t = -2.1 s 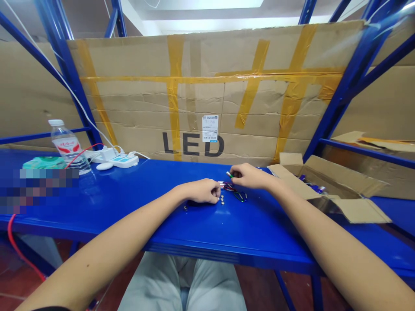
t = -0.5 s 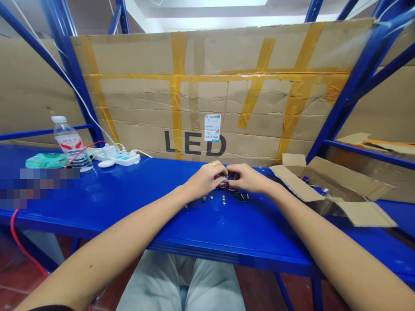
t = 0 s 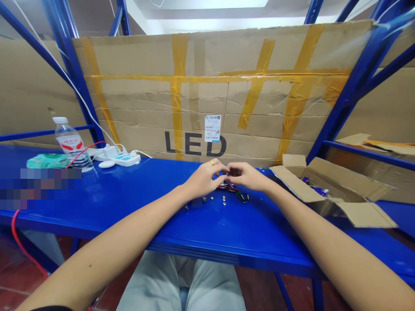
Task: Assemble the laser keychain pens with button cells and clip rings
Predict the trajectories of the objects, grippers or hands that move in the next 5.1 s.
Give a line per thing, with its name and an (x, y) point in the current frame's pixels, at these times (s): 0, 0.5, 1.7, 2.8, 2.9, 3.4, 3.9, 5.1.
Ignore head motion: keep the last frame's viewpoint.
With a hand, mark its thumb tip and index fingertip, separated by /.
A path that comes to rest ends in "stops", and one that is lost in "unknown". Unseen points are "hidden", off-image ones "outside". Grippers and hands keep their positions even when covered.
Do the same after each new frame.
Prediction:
green laser pen: (228, 175) (230, 174) (229, 173) (227, 172) (227, 172) (226, 174) (215, 171) (202, 199)
left hand: (225, 176)/(229, 174) (223, 179)/(229, 176) (213, 189)/(214, 190) (218, 175)/(224, 175) (213, 180)/(216, 182) (207, 192)/(207, 195) (218, 176)/(218, 174) (204, 160)/(208, 161)
right hand: (227, 179)/(226, 178) (232, 178)/(226, 176) (233, 178)/(227, 177) (229, 179)/(226, 178) (229, 179)/(227, 178) (228, 180)/(226, 179) (218, 172)/(218, 176) (224, 198)/(219, 203)

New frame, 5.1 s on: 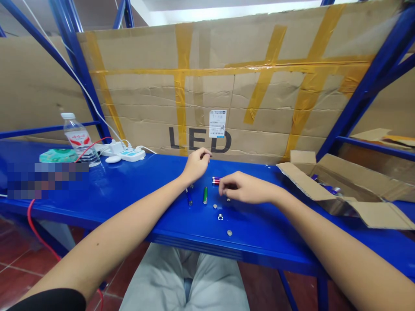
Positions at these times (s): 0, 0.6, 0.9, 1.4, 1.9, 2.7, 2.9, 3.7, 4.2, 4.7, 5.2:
green laser pen: (206, 195) (205, 195) (206, 197) (214, 184) (214, 178) (212, 174) (213, 175) (215, 177) (209, 166) (210, 165) (218, 170)
silver pen end cap: (220, 217) (220, 217) (220, 217) (220, 217) (220, 217) (220, 217) (220, 217) (220, 217) (219, 217) (217, 192) (224, 169)
silver button cell: (230, 232) (226, 229) (225, 207) (222, 184) (219, 180) hidden hidden hidden hidden hidden hidden
silver button cell: (215, 206) (215, 206) (215, 206) (215, 206) (215, 206) (215, 206) (214, 207) (219, 178) hidden hidden hidden
left hand: (208, 155)/(212, 157) (200, 187)/(210, 191) (200, 201)/(211, 200) (213, 191)/(219, 189) (222, 184)/(220, 180) (215, 179)/(216, 175) (216, 181)/(217, 177) (221, 182)/(220, 180) (217, 160)/(213, 160) (218, 161)/(214, 160) (226, 172)/(223, 169)
right hand: (228, 195)/(223, 199) (235, 231)/(228, 234) (233, 210)/(227, 210) (227, 187)/(222, 186) (223, 180)/(221, 181) (218, 201)/(215, 204) (215, 208)/(213, 211) (223, 177)/(220, 178) (221, 220)/(221, 215) (223, 194)/(216, 196) (228, 167)/(227, 167)

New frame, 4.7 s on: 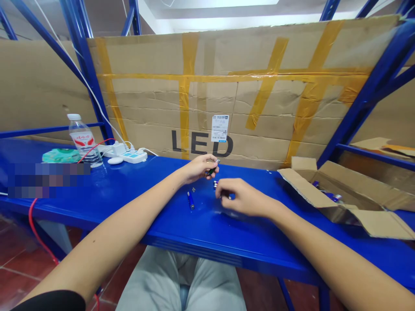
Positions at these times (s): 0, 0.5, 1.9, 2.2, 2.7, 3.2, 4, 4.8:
green laser pen: (213, 168) (220, 174) (224, 175) (226, 176) (228, 175) (226, 168) (218, 168) (218, 169)
silver pen end cap: (219, 196) (227, 173) (229, 175) (230, 176) (231, 175) (231, 168) (221, 163) (221, 165)
green clip ring: (248, 200) (248, 200) (248, 200) (248, 200) (248, 200) (248, 200) (245, 198) (239, 177)
left hand: (221, 165)/(217, 164) (229, 176)/(226, 174) (225, 173)/(224, 179) (227, 178)/(227, 178) (228, 175)/(227, 180) (228, 170)/(227, 174) (223, 174)/(226, 166) (221, 174)/(228, 167)
right hand: (226, 199)/(218, 200) (230, 172)/(229, 171) (227, 175)/(232, 178) (227, 177)/(233, 179) (230, 175)/(234, 177) (233, 170)/(236, 171) (248, 202)/(249, 202) (241, 176)/(240, 179)

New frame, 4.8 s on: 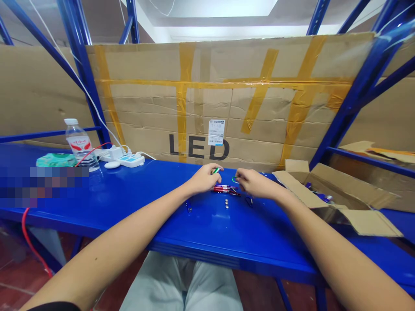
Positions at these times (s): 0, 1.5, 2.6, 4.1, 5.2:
green laser pen: (215, 172) (221, 178) (219, 177) (227, 176) (215, 179)
silver pen end cap: (219, 168) (226, 174) (226, 173) hidden hidden
green clip ring: (235, 180) (228, 169) (230, 170) hidden hidden
left hand: (218, 178)/(225, 170) (224, 178)/(228, 172) (225, 176)/(226, 173) (199, 149)/(217, 155) (202, 150)/(227, 162)
right hand: (238, 179)/(237, 182) (231, 173)/(227, 170) (229, 175)/(225, 172) (234, 174)/(232, 183) (221, 182)/(214, 182)

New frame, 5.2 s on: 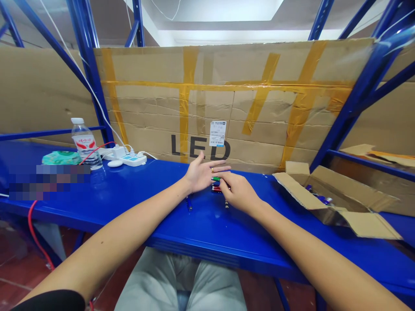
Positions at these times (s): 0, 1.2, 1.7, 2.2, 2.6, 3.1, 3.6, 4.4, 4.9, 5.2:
left hand: (203, 151)/(228, 163) (201, 150)/(226, 163) (199, 149)/(226, 162) (199, 150)/(226, 162) (200, 150)/(226, 163) (200, 150)/(226, 163) (222, 177)/(226, 173) (218, 180)/(219, 181) (217, 179)/(218, 182) (213, 182)/(218, 183)
right hand: (221, 182)/(214, 182) (213, 185)/(214, 182) (215, 185)/(216, 184) (218, 181)/(218, 180) (218, 181)/(217, 180) (218, 181)/(217, 179) (223, 180)/(218, 177) (236, 180)/(232, 182) (234, 182)/(230, 185) (232, 182)/(224, 182)

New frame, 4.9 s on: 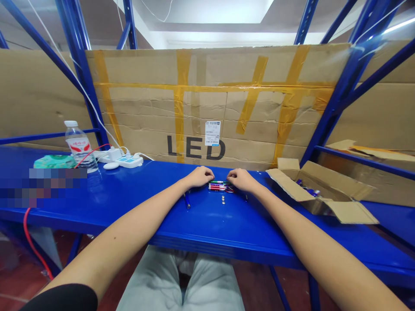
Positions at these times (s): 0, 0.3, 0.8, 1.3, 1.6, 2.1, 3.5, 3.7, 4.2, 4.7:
green laser pen: (218, 182) (217, 182) (217, 183) (227, 184) stops
blue laser pen: (187, 200) (187, 200) (187, 200) (187, 200) (192, 202) (200, 205) (232, 168) stops
left hand: (213, 177)/(215, 180) (210, 180)/(215, 181) (205, 179)/(216, 182) (195, 184)/(195, 184) (190, 192)/(190, 190) (195, 196)/(192, 194) (224, 203)/(227, 205) (223, 202)/(225, 204) (220, 202)/(225, 204) (223, 204)/(228, 205)
right hand: (230, 179)/(226, 182) (227, 179)/(220, 180) (228, 180)/(221, 184) (223, 177)/(218, 180) (190, 206)/(186, 201) (206, 212)/(200, 208) (235, 173)/(231, 167) stops

